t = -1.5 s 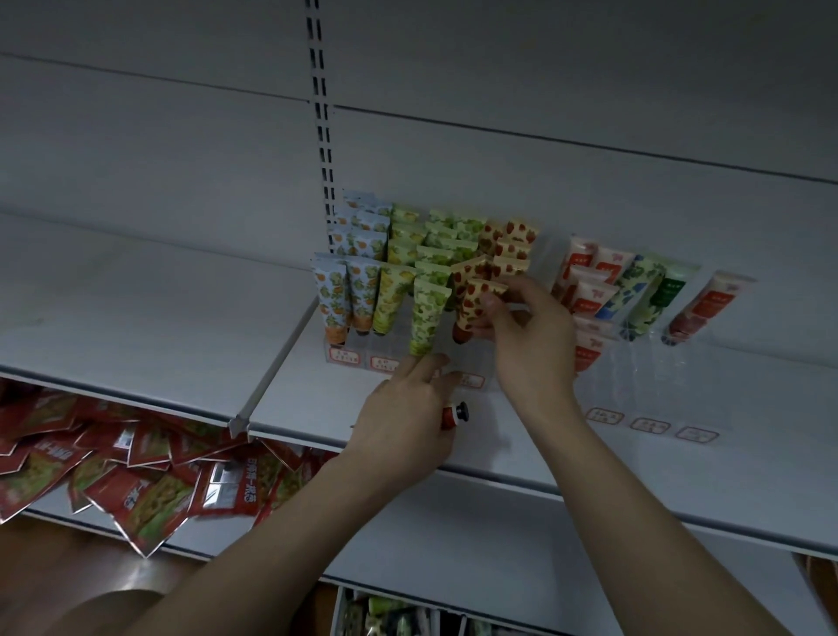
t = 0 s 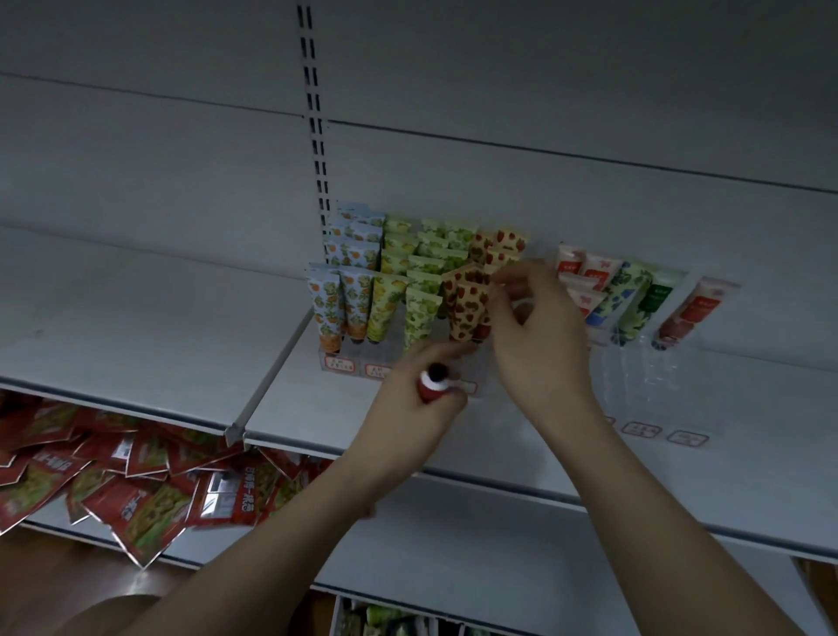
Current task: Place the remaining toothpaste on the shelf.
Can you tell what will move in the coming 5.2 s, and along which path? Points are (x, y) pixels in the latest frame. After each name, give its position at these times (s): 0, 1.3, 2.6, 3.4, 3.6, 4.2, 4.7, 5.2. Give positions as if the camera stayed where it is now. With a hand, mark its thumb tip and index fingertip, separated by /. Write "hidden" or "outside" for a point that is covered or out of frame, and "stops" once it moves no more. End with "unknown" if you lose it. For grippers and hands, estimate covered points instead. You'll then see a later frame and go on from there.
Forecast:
cream tube with brown nut pattern: (433, 384) (481, 332) (489, 319) (489, 322) (491, 320) (495, 316) (498, 341) hidden
left hand: (458, 394)/(475, 350) (466, 406)/(462, 360) (421, 398)/(422, 373) (411, 420)/(422, 371) (411, 419)/(423, 371) (409, 418)/(418, 383) (393, 497)/(385, 506) outside
right hand: (500, 283)/(491, 277) (506, 309)/(494, 324) (516, 311)/(501, 306) (506, 313)/(503, 263) (514, 319)/(514, 275) (485, 319)/(489, 348) (423, 485)/(428, 515) outside

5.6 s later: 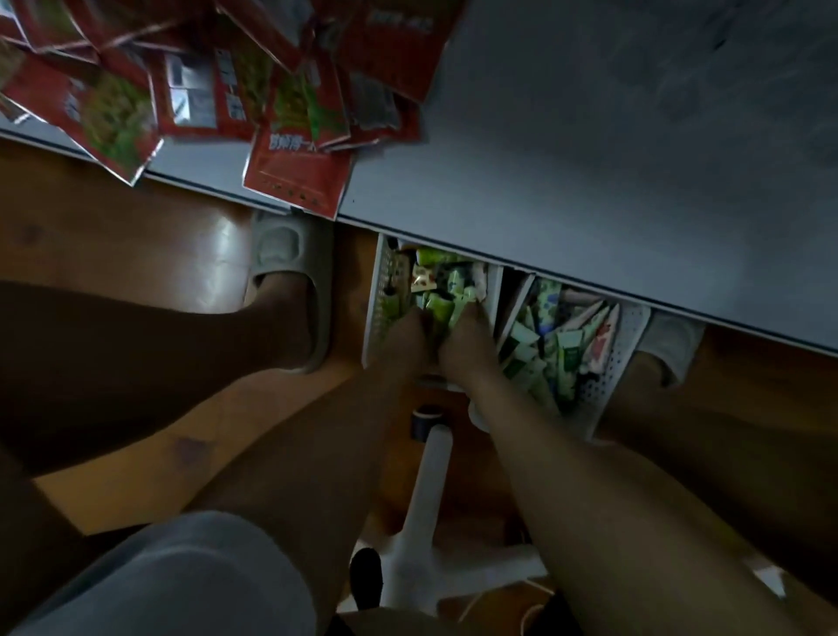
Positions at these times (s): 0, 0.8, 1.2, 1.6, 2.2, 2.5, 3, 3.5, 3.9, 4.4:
light green patterned tube: hidden hidden (441, 330) (460, 350) (393, 372) (376, 329) (392, 314) (385, 310) (379, 308) (376, 301)
yellow-green fruit-patterned tube: hidden hidden hidden (434, 353) (414, 353) (429, 354) (442, 333) (381, 352) (394, 333) (398, 325)
left hand: (439, 341)/(427, 327) (422, 350)/(412, 352) (420, 358)/(419, 356) (429, 359)/(448, 353) (383, 319)/(425, 345) (388, 319)/(397, 328) (385, 315)/(390, 312) (399, 310)/(420, 338) (412, 303)/(407, 311) (406, 324)/(402, 310)
right hand: (440, 339)/(468, 304) (451, 350)/(447, 344) (453, 350)/(466, 324) (474, 346)/(465, 339) (435, 368)/(408, 357) (448, 367)/(431, 372) (434, 350)/(441, 349) (418, 381)/(378, 364) (440, 338)/(441, 326) (417, 326)/(427, 334)

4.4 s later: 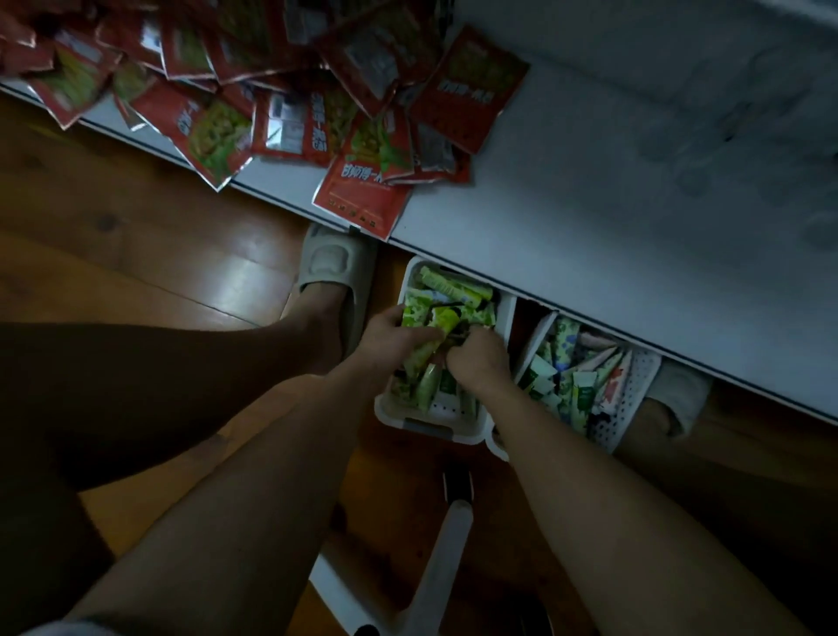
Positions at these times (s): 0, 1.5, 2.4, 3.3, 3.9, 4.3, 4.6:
light green patterned tube: (415, 312) outside outside outside stops
yellow-green fruit-patterned tube: (432, 337) outside outside outside stops
white tube with dark green label: (458, 334) outside hidden hidden hidden hidden hidden
left hand: (440, 337)/(438, 324) outside unknown

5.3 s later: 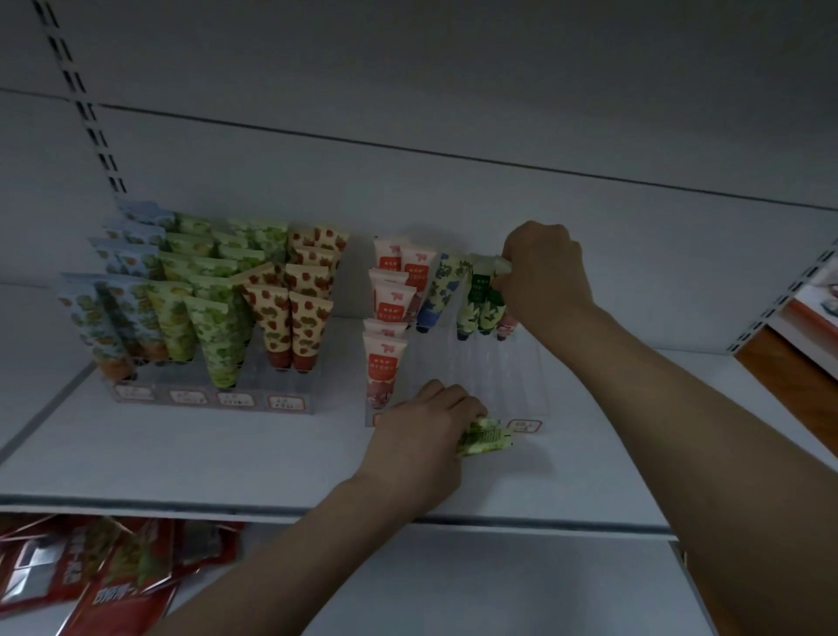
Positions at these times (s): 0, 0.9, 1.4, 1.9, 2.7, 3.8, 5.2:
light green patterned tube: (484, 439) (480, 441) (474, 428) (426, 441) (407, 412) (226, 329) (186, 232)
yellow-green fruit-patterned tube: (477, 429) (472, 430) (468, 420) (394, 440) (304, 461) (191, 416) (292, 356)
left hand: (444, 457)/(479, 425) (443, 455)/(479, 423) (456, 440)/(486, 407) (443, 463)/(465, 413) (356, 455)/(391, 434) (188, 413)/(214, 397) (300, 370)/(236, 307)
right hand: (515, 270)/(508, 268) (489, 266)/(508, 241) (514, 215)/(518, 206) (461, 378)/(442, 381) (435, 373)/(420, 375) (259, 304)/(268, 289) (224, 195)/(213, 191)

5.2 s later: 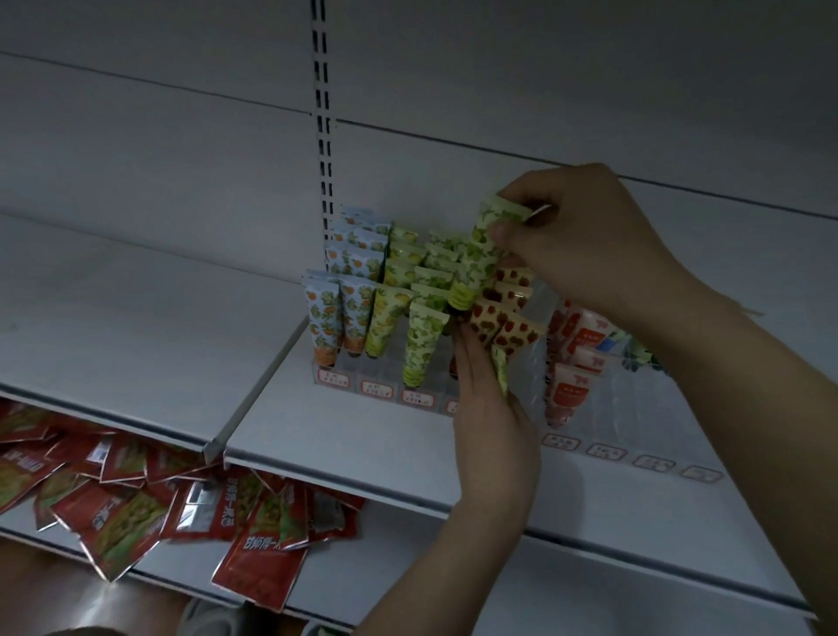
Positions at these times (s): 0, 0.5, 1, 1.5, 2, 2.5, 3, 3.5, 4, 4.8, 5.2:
light green patterned tube: (479, 256) (460, 309) (455, 318) (455, 313) (452, 308) (454, 306) (458, 304) (458, 304) (458, 304) hidden hidden
yellow-green fruit-patterned tube: (500, 371) (497, 391) (493, 392) (491, 391) (488, 391) (488, 392) (485, 390) (474, 400) (474, 461) (428, 361) (425, 282)
left hand: (496, 383)/(461, 319) (489, 414)/(460, 343) (489, 412)/(466, 353) (482, 418)/(468, 349) (481, 417)/(466, 347) (480, 417)/(465, 346) (478, 412)/(467, 341) (489, 380)/(490, 384) (434, 369)/(530, 401) (357, 403)/(370, 373) (397, 397)/(394, 337)
right hand: (491, 220)/(480, 215) (456, 286)/(460, 270) (471, 288)/(455, 279) (479, 282)/(462, 277) (470, 274)/(460, 267) (479, 268)/(464, 262) (480, 246)/(472, 246) (531, 275)/(516, 282) (495, 403)/(489, 414) (440, 331)/(437, 334) (446, 247)/(449, 245)

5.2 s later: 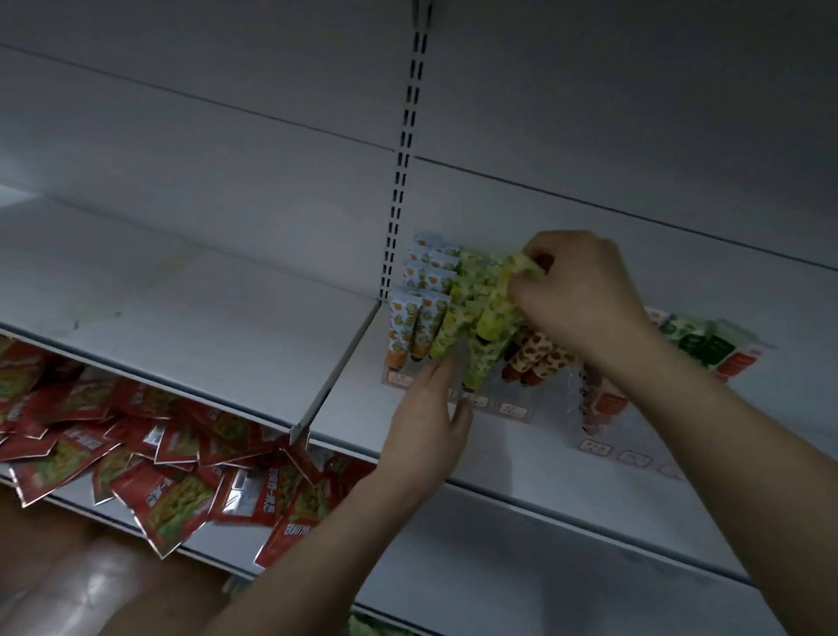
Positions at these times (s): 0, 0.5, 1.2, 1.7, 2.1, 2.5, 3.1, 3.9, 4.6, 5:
yellow-green fruit-patterned tube: (504, 299) (528, 263) (562, 263) (497, 269) (511, 262) (510, 264) (513, 260) (512, 242) (497, 231) (494, 241)
left hand: (463, 395)/(462, 343) (499, 374)/(464, 321) (494, 361)/(477, 316) (488, 370)/(479, 326) (487, 375)/(474, 329) (495, 362)/(476, 330) (480, 255)/(482, 252) (462, 266)/(475, 281) (475, 283)/(468, 283) (468, 284)/(463, 283)
right hand: (526, 273)/(526, 271) (540, 236)/(548, 235) (523, 216)/(530, 219) (483, 278)/(490, 283) (503, 273)/(505, 277) (499, 279)/(501, 280) (497, 276)/(512, 279) (503, 261)/(512, 258) (486, 257)/(492, 247) (483, 262)/(493, 252)

